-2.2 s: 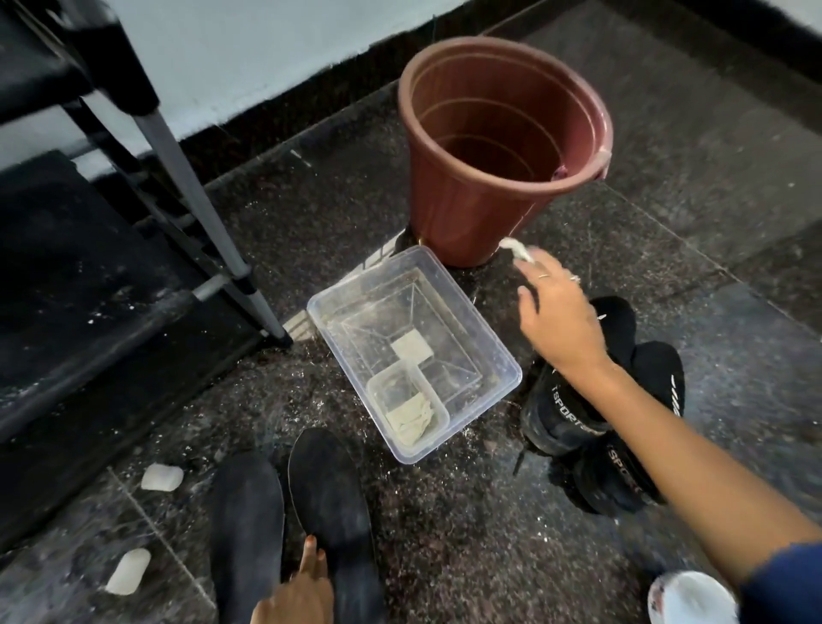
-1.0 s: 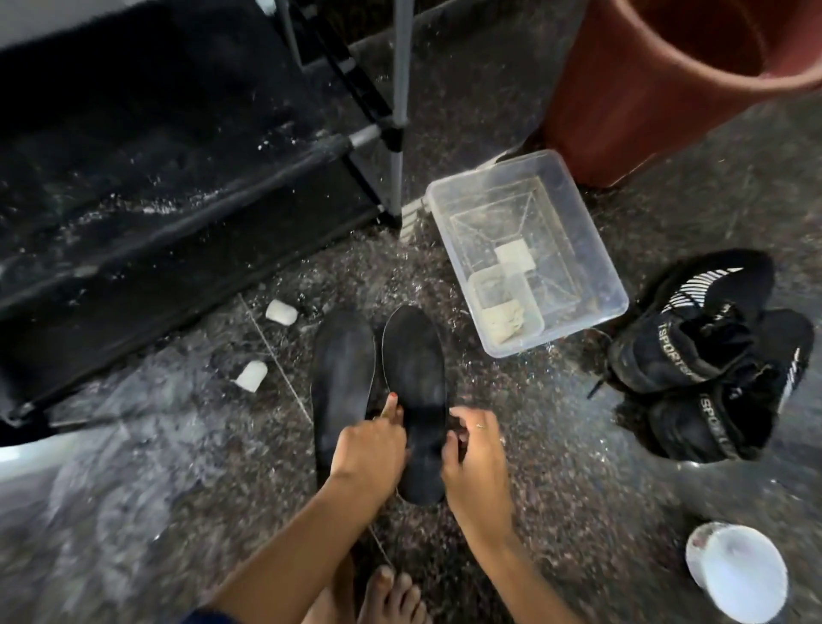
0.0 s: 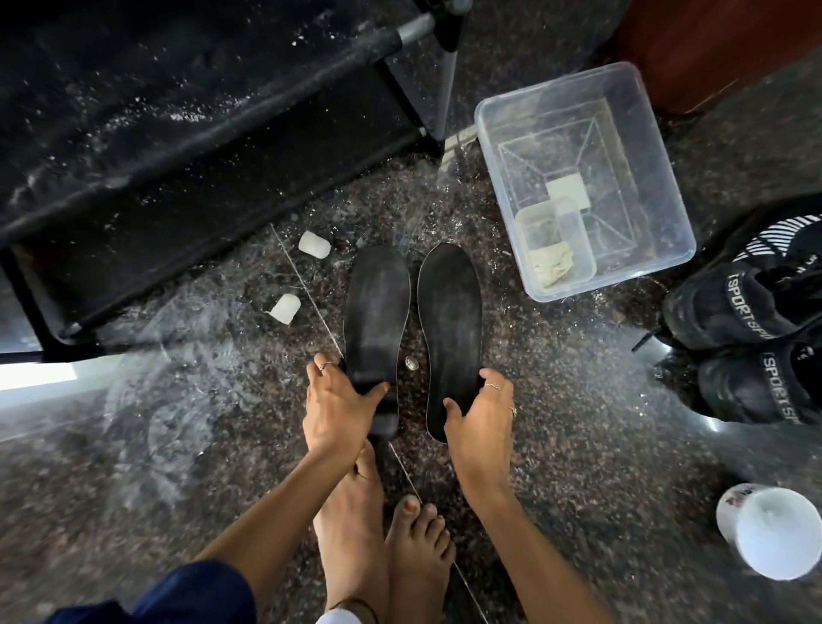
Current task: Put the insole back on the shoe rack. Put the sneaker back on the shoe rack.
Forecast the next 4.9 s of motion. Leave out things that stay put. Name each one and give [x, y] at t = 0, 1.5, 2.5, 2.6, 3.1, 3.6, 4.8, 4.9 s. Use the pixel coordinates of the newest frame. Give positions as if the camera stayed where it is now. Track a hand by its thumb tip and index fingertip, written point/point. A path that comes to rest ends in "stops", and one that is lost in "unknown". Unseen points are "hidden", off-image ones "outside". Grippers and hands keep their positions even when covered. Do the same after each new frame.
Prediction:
black insole: [375, 335] [114, 271] hidden hidden hidden hidden hidden hidden
black insole: [451, 337] [272, 232] hidden hidden hidden hidden hidden hidden
black sneaker with white stripes: [751, 277] [751, 277] [751, 277] [751, 277] [751, 277] [751, 277] [751, 277] [772, 265]
black sneaker with white stripes: [768, 380] [768, 380] [768, 380] [768, 380] [768, 380] [768, 380] [808, 347] [804, 347]
left hand: [385, 382]/[334, 364] [34, 368]/[35, 379] unknown
right hand: [453, 395]/[484, 368] [380, 353]/[341, 314] outside outside unknown

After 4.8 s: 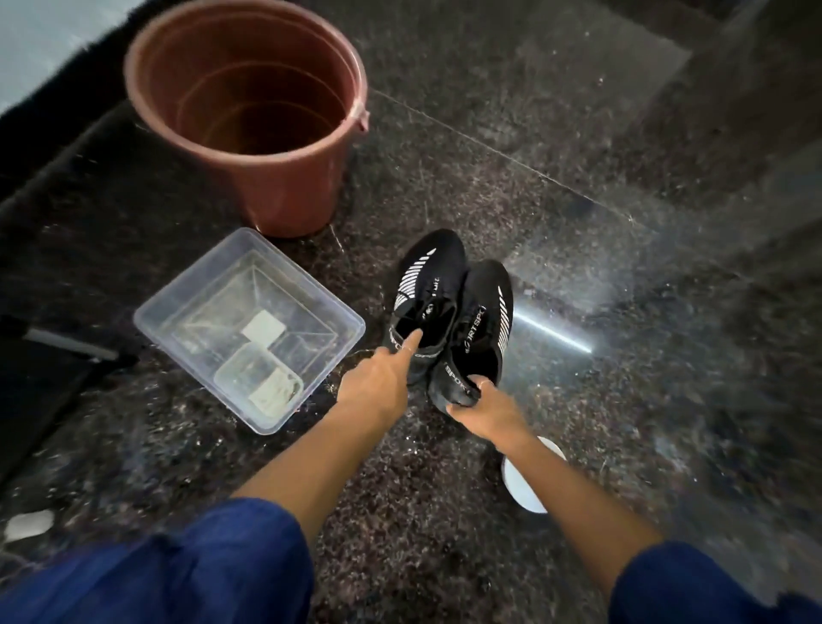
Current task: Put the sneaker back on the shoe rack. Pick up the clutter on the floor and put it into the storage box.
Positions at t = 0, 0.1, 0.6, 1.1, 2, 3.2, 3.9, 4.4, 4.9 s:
black sneaker with white stripes: [426, 300] [426, 294] [427, 294] [399, 289] hidden hidden hidden hidden hidden
left hand: [403, 383]/[416, 322] [403, 374]/[417, 320] [399, 368]/[403, 354] [328, 379]/[339, 352] unknown
right hand: [444, 404]/[465, 378] [443, 401]/[460, 389] [446, 390]/[463, 386] [424, 409]/[444, 418] unknown

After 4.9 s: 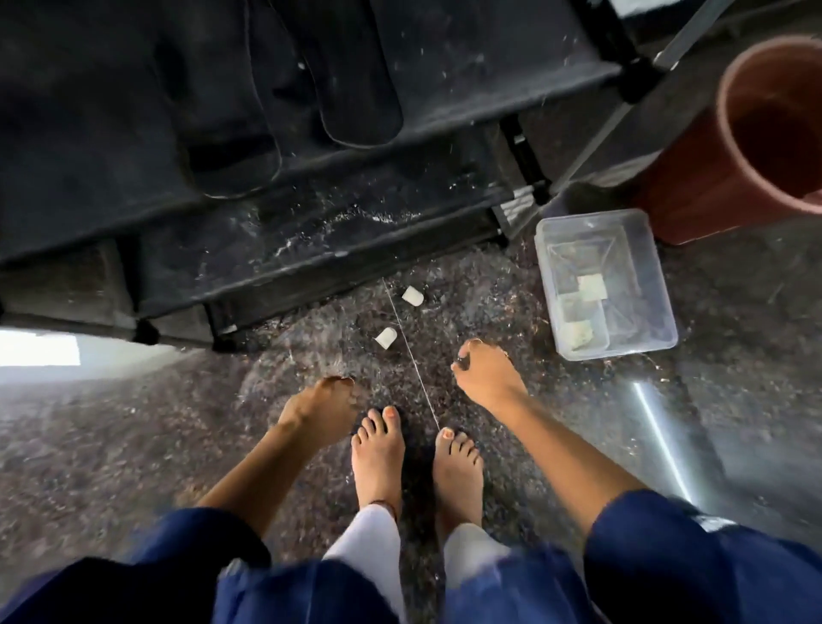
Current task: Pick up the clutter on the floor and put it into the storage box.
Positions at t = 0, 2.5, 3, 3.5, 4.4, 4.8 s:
small white cylinder: [385, 337] [385, 337] [385, 337] [451, 323] [562, 299] [562, 297]
clear plastic storage box: [604, 283] [603, 278] [575, 314] stops
right hand: [455, 363]/[463, 359] [558, 331]/[572, 323] [505, 341]/[519, 342] [406, 358]/[370, 332] [560, 299]/[563, 289] [493, 346]/[490, 347]

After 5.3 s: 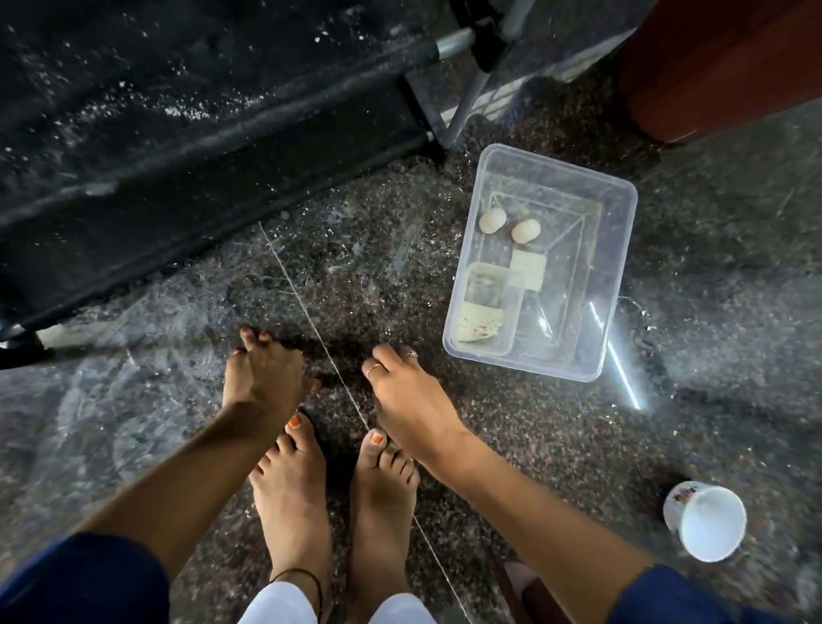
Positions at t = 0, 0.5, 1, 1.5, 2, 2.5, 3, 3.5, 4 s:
small shiny metal piece: [485, 313] [559, 256] [544, 259] stops
clear plastic storage box: [541, 261] [541, 261] [541, 261] [541, 261] [541, 261] [546, 265] [555, 128] [529, 60] [515, 12]
left hand: [282, 458]/[279, 439] [284, 457]/[280, 441] [285, 469]/[279, 444] [291, 481]/[282, 457] [422, 336]/[367, 302] [466, 321]/[457, 289] [515, 228]/[475, 166] [527, 182]/[499, 171] [531, 155]/[480, 141]
right hand: [390, 382]/[369, 366] [562, 262]/[556, 250] [563, 269]/[548, 253] [557, 277]/[537, 241] [604, 333]/[637, 329] [593, 357]/[597, 343] [647, 187]/[639, 178] [584, 133]/[588, 132] [550, 114]/[558, 91]

